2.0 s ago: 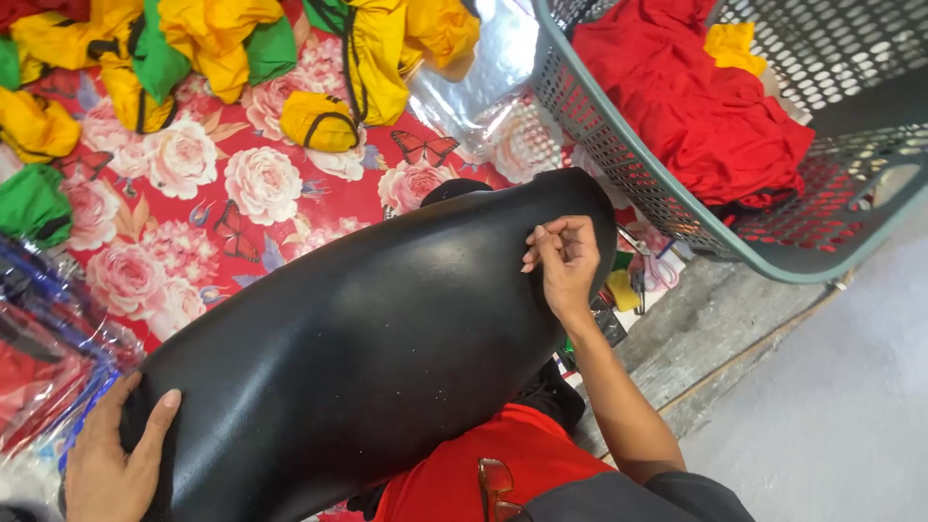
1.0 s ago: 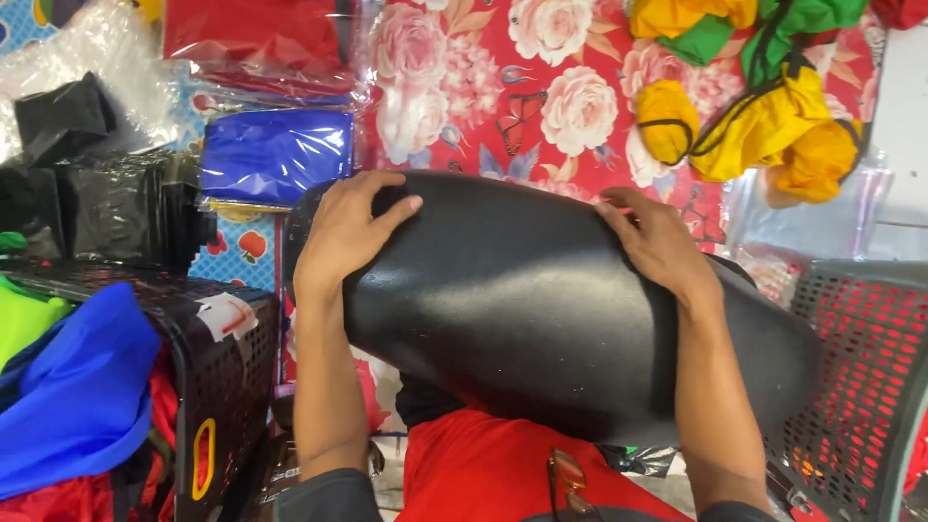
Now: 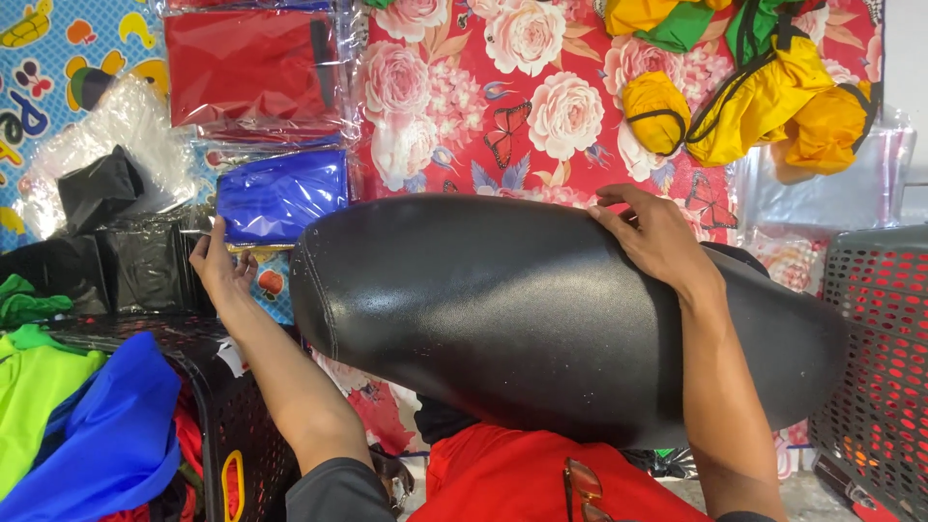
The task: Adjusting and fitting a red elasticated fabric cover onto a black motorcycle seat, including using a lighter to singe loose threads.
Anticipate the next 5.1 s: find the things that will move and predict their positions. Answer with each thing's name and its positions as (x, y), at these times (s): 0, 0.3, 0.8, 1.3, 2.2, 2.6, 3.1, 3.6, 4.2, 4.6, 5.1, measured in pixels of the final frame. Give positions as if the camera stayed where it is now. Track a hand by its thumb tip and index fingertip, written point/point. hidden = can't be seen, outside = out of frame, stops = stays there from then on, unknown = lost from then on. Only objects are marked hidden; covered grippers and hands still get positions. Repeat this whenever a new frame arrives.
left hand: (219, 217)/(204, 241) (226, 217)/(215, 234) (228, 227)/(215, 235) (205, 170)/(139, 161) (678, 205)/(674, 194) (664, 210)/(660, 195) (678, 216)/(671, 196) (671, 218)/(661, 198) (680, 223)/(672, 206) (740, 229)/(755, 207) (809, 227)/(799, 140)
right hand: (595, 209)/(598, 194) (594, 209)/(599, 193) (598, 209)/(601, 194) (598, 207)/(600, 196) (689, 202)/(695, 181) (681, 193)/(687, 174) outside outside outside outside outside

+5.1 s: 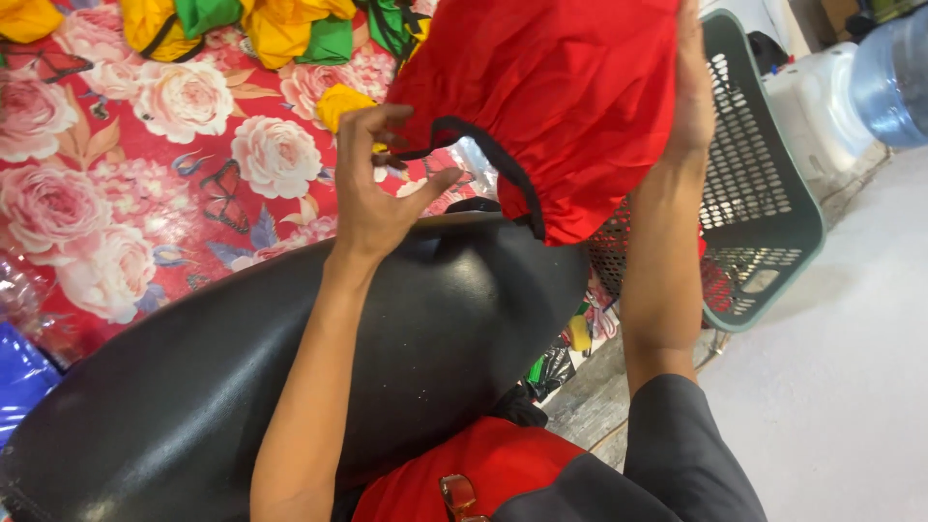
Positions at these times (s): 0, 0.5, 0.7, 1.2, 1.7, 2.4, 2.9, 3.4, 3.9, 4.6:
red fabric seat cover with black elastic trim: (558, 101) (351, 118) (216, 130) (275, 167) (367, 276) (365, 266) (362, 260) (362, 259) (363, 256) (384, 242)
left hand: (458, 167)/(405, 107) (287, 112)/(281, 104) (226, 109)/(229, 123) (251, 198)/(238, 169) (293, 233)/(298, 229) (317, 228)/(311, 210) (332, 194)/(321, 198) (337, 226)/(322, 190) (310, 174)/(313, 183) (343, 158)/(353, 178)
right hand: outside (433, 24)/(438, 12) (287, 125)/(306, 92) (351, 163)/(335, 163) (390, 213)/(380, 226) (351, 205)/(339, 218) (346, 209)/(341, 226) (354, 202)/(352, 216) (351, 207)/(344, 219) (377, 187)/(373, 196)

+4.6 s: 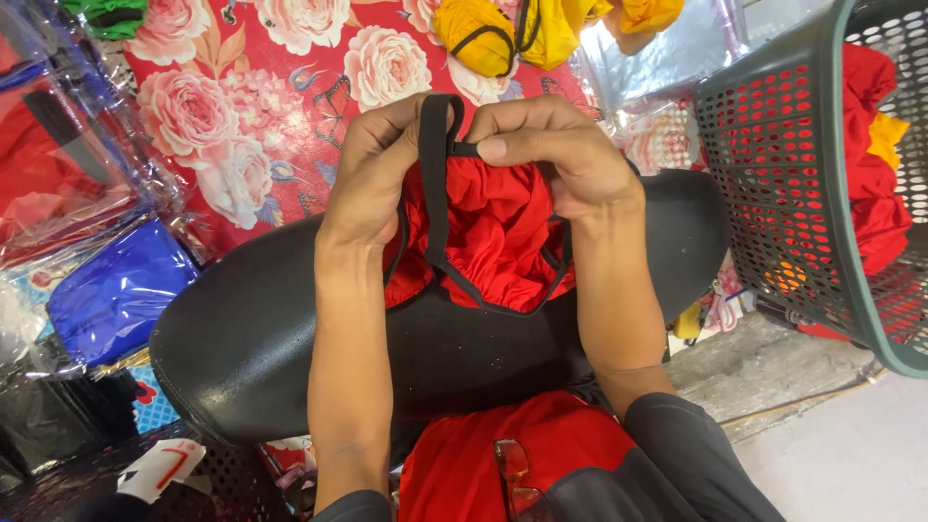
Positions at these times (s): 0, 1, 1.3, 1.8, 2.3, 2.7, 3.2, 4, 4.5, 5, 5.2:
red fabric seat cover with black elastic trim: (478, 232) (516, 253) (517, 264) (539, 241) (515, 237) (537, 240) (546, 264) (428, 209) (443, 197) (446, 202) (438, 201)
small black thread snips: hidden hidden hidden hidden (707, 323) (694, 344) (803, 313) (543, 175) (542, 194) (549, 183) (516, 150)
left hand: (446, 112)/(456, 138) (472, 129)/(489, 156) (518, 149)/(515, 171) (507, 114)/(489, 138) (479, 111)/(458, 138) (481, 114)/(475, 140) (522, 151)/(526, 169) (443, 120)/(436, 139) (468, 124)/(465, 147) (458, 122)/(456, 140) (452, 117)/(455, 134)
right hand: (483, 151)/(476, 162) (542, 155)/(572, 149) (527, 222)/(532, 217) (729, 279)/(724, 275) (702, 338)/(706, 330) (696, 335)/(707, 326) (794, 300)/(829, 306) (491, 153)/(499, 124) (494, 156)/(496, 149) (516, 158)/(527, 136) (517, 155)/(516, 117)

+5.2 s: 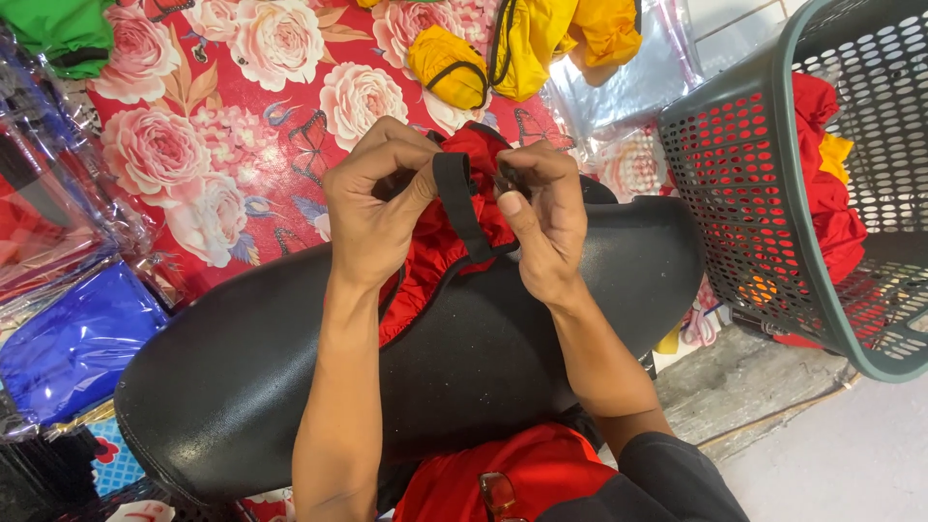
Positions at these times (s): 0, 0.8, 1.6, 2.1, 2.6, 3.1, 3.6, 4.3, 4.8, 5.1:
red fabric seat cover with black elastic trim: (438, 239) (438, 242) (436, 242) (436, 243) (436, 241) (448, 250) (450, 230) (457, 218) (439, 228) (442, 228)
small black thread snips: (513, 186) (504, 199) (502, 200) (504, 200) (519, 195) (524, 219) (522, 238) (536, 227) (521, 187) (509, 184)
left hand: (450, 156)/(452, 172) (435, 148)/(450, 169) (441, 146)/(454, 172) (439, 145)/(453, 171) (445, 152)/(456, 167) (467, 187)/(470, 188) (477, 212)/(474, 210) (490, 212)/(488, 194) (455, 166)/(450, 168) (459, 163)/(450, 168)
right hand: (515, 190)/(512, 154) (490, 200)/(482, 173) (489, 198)/(482, 172) (490, 197)/(482, 174) (507, 199)/(508, 169) (476, 210)/(480, 179) (500, 201)/(508, 199) (502, 196)/(526, 198) (500, 182)/(518, 147) (489, 181)/(507, 150)

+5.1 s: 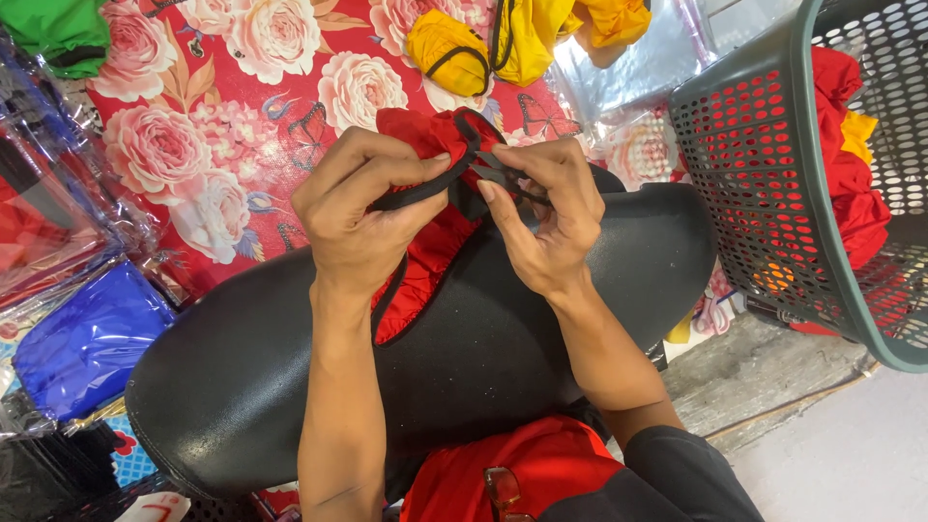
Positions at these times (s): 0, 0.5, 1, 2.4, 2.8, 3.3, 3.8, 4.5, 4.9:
small black thread snips: (505, 177) (500, 174) (500, 173) (498, 180) (499, 180) (507, 179) (499, 178) (526, 172) (577, 163)
left hand: (451, 157)/(442, 163) (453, 154)/(445, 161) (457, 155)/(447, 162) (453, 147)/(442, 160) (453, 147)/(442, 160) (452, 148)/(440, 161) (453, 150)/(442, 160) (450, 149)/(440, 154) (441, 153)/(428, 141)
right hand: (484, 174)/(501, 142) (481, 174)/(497, 143) (482, 169)/(496, 139) (479, 170)/(482, 145) (479, 170)/(481, 145) (487, 171)/(491, 148) (477, 173)/(483, 145) (499, 165)/(510, 136) (561, 157)/(584, 129)

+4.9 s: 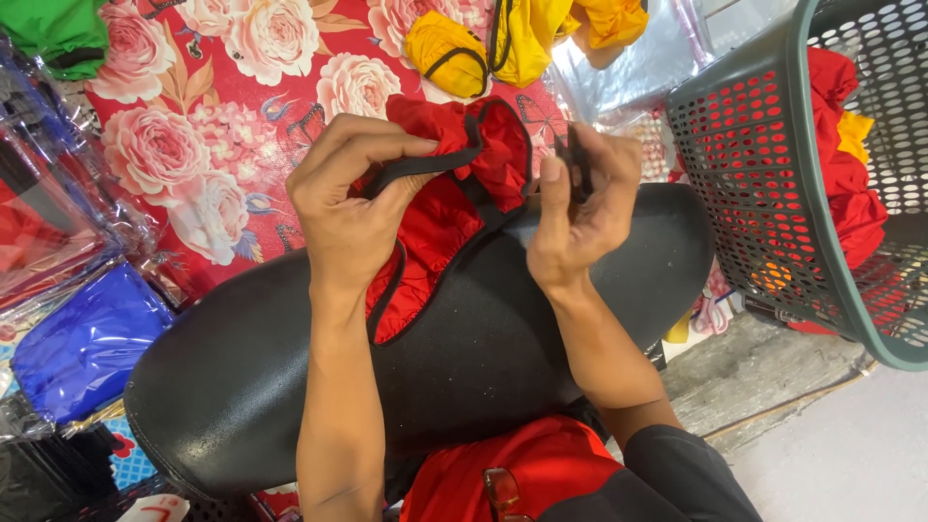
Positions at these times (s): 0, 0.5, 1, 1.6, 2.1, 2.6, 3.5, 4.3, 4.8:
small black thread snips: (574, 164) (509, 189) (510, 187) (581, 123) (553, 185) (551, 184) (566, 184) (570, 192) (546, 197)
left hand: (439, 154)/(426, 143) (443, 161)/(431, 148) (448, 160)/(430, 146) (443, 157)/(421, 142) (451, 165)/(432, 141) (442, 167)/(452, 141) (429, 190)/(448, 179) (442, 152)/(449, 176) (465, 180)/(460, 167)
right hand: (558, 158)/(581, 131) (489, 193)/(508, 166) (491, 190)/(512, 164) (570, 114)/(639, 54) (501, 154)/(533, 123) (505, 164)/(502, 156) (514, 159)/(502, 156) (515, 157)/(504, 154) (482, 173)/(477, 162)

